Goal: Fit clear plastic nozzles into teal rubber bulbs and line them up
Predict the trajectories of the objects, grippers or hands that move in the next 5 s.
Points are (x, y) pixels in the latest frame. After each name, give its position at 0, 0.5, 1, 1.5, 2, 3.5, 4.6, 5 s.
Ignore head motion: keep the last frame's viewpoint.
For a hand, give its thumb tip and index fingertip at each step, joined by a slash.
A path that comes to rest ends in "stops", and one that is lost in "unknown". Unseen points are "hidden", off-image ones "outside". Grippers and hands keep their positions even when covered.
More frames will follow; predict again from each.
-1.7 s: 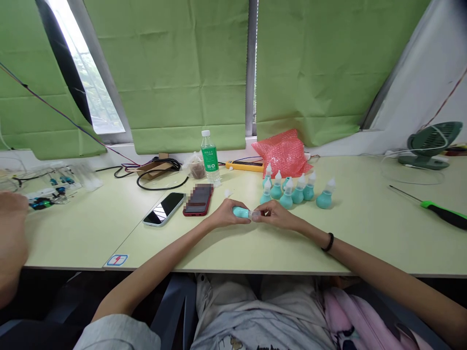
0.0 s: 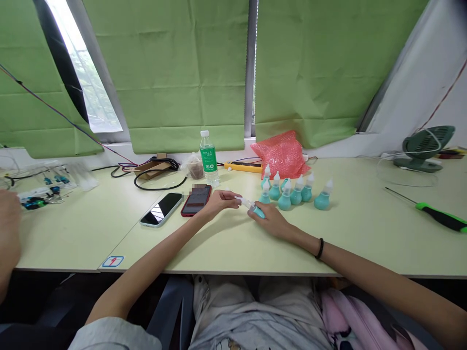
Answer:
teal rubber bulb: (258, 212) (259, 215) (262, 222) (244, 180) (243, 184) stops
clear plastic nozzle: (247, 204) (248, 207) (249, 209) (240, 167) (243, 172) stops
clear plastic nozzle: hidden hidden hidden hidden hidden (248, 204) (241, 208) (238, 207)
left hand: (240, 200)/(243, 196) (243, 206)/(245, 205) (241, 205)/(246, 204) (241, 163)/(241, 162) (233, 174)/(233, 169) (249, 213)/(251, 212) (236, 205)/(240, 204) (229, 203)/(230, 203)
right hand: (251, 212)/(255, 216) (250, 215)/(254, 218) (248, 212)/(254, 222) (246, 213)/(247, 208) (245, 219)/(246, 216) (252, 217)/(251, 215) (249, 220)/(245, 208) (249, 220)/(246, 211)

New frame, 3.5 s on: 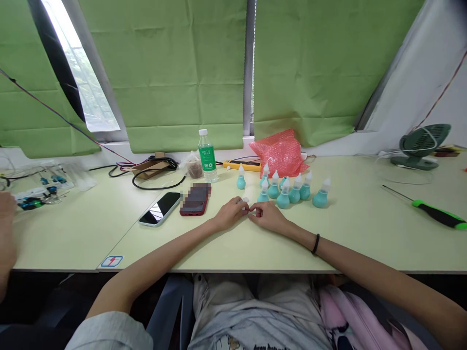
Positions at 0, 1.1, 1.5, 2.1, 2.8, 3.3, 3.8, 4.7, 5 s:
clear plastic nozzle: (246, 202) (239, 206) (236, 206) (244, 206) (248, 207) stops
left hand: (248, 211)/(249, 211) (235, 204)/(238, 203) (227, 202)/(229, 202) (244, 210)/(245, 203) (244, 209)/(245, 202) (244, 209)/(243, 205) (243, 212)/(242, 209) (243, 210)/(244, 208) (245, 209)/(246, 206)
right hand: (251, 215)/(249, 214) (248, 218)/(243, 206) (247, 218)/(244, 209) stops

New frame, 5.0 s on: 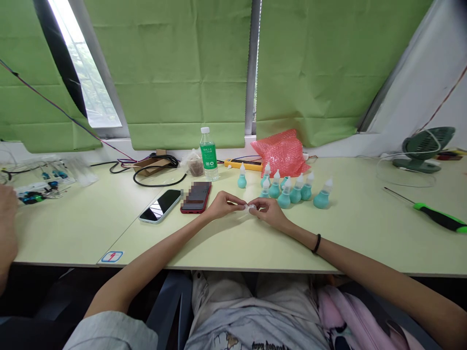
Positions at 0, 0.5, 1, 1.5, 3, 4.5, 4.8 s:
teal rubber bulb: hidden hidden hidden hidden (278, 179) (261, 217) (260, 220)
clear plastic nozzle: (250, 207) (249, 204) (246, 206) (246, 204) (246, 204) (247, 215) (249, 219)
left hand: (246, 208)/(247, 205) (246, 206)/(249, 202) (245, 205)/(248, 202) (245, 205)/(247, 201) (246, 208)/(247, 205) (250, 220)/(253, 220) (253, 223)/(249, 226)
right hand: (250, 209)/(248, 207) (252, 205)/(249, 202) (250, 210)/(246, 203) (251, 212)/(246, 202) (286, 164)/(270, 172) (261, 216)/(256, 213) (264, 217)/(258, 216)

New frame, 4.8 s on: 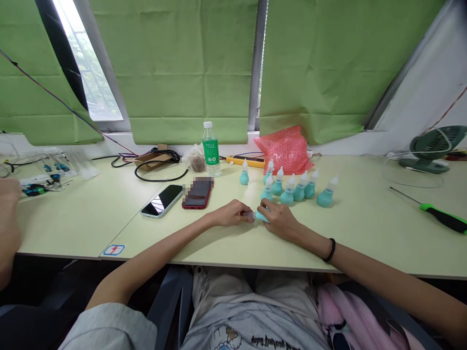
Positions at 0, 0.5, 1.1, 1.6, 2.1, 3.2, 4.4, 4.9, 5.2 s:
teal rubber bulb: (262, 217) (266, 216) (264, 210) (264, 209) (265, 211) (267, 206) (256, 180) stops
clear plastic nozzle: (251, 216) (256, 216) (253, 209) (252, 204) (252, 203) (254, 197) (257, 167) stops
left hand: (256, 220)/(251, 223) (256, 220)/(252, 216) (252, 212)/(257, 204) (239, 204)/(242, 201) (246, 199)/(248, 195) (253, 198)/(252, 191) (261, 169)/(255, 166) (263, 167)/(256, 168) (259, 166)/(256, 170)
right hand: (266, 214)/(260, 213) (267, 220)/(263, 219) (257, 218)/(257, 217) (254, 213)/(255, 212) (255, 212)/(254, 211) (255, 209)/(254, 204) (256, 212)/(257, 214) stops

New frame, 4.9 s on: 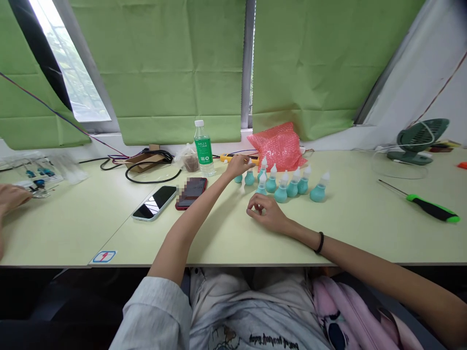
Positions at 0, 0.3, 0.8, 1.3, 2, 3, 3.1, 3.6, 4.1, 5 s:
teal rubber bulb: (239, 179) (239, 179) (240, 190) (241, 204) (256, 207) stops
clear plastic nozzle: hidden hidden hidden (239, 194) (245, 201) (245, 205) stops
left hand: (256, 165)/(250, 166) (252, 164)/(250, 169) (234, 181)/(237, 182) (241, 197)/(242, 192) (235, 197)/(235, 195) (245, 206)/(246, 205) (245, 206)/(245, 207) (241, 206)/(242, 205) (239, 207)/(240, 214) (242, 209)/(244, 203)
right hand: (250, 211)/(250, 213) (250, 211)/(251, 212) (251, 210)/(251, 212) (245, 217)/(245, 197) (250, 209)/(247, 203) (251, 211)/(252, 208) (251, 211)/(252, 209) (253, 212)/(253, 210) (254, 214)/(256, 214) (253, 212)/(254, 213)

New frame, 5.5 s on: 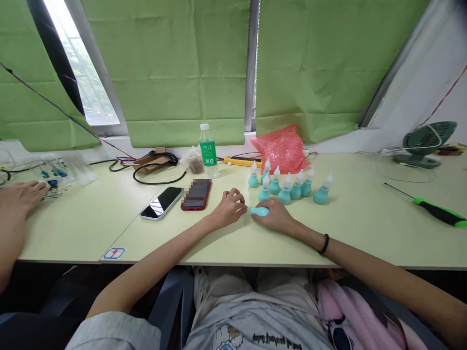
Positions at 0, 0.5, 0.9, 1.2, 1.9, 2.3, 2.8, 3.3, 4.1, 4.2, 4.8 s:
clear plastic nozzle: (247, 209) (249, 210) (248, 208) (248, 209) (248, 207) (247, 207) (245, 207) (245, 210) (231, 191) hidden hidden
left hand: (246, 210)/(246, 211) (244, 209)/(243, 210) (246, 205)/(246, 205) (247, 210)/(249, 209) (243, 195)/(244, 198) (231, 199)/(234, 198) (232, 196)/(237, 194) (251, 207)/(238, 219) (233, 184)/(230, 198) (234, 191)/(229, 194) (229, 202)/(230, 195)
right hand: (255, 214)/(256, 215) (256, 215)/(259, 218) (255, 212)/(263, 217) (254, 214)/(256, 215) (255, 210)/(261, 215) (254, 213)/(257, 215) (252, 214)/(252, 212) (250, 223)/(246, 220) (252, 221)/(249, 213) (253, 217)/(251, 211) (253, 210)/(253, 204)

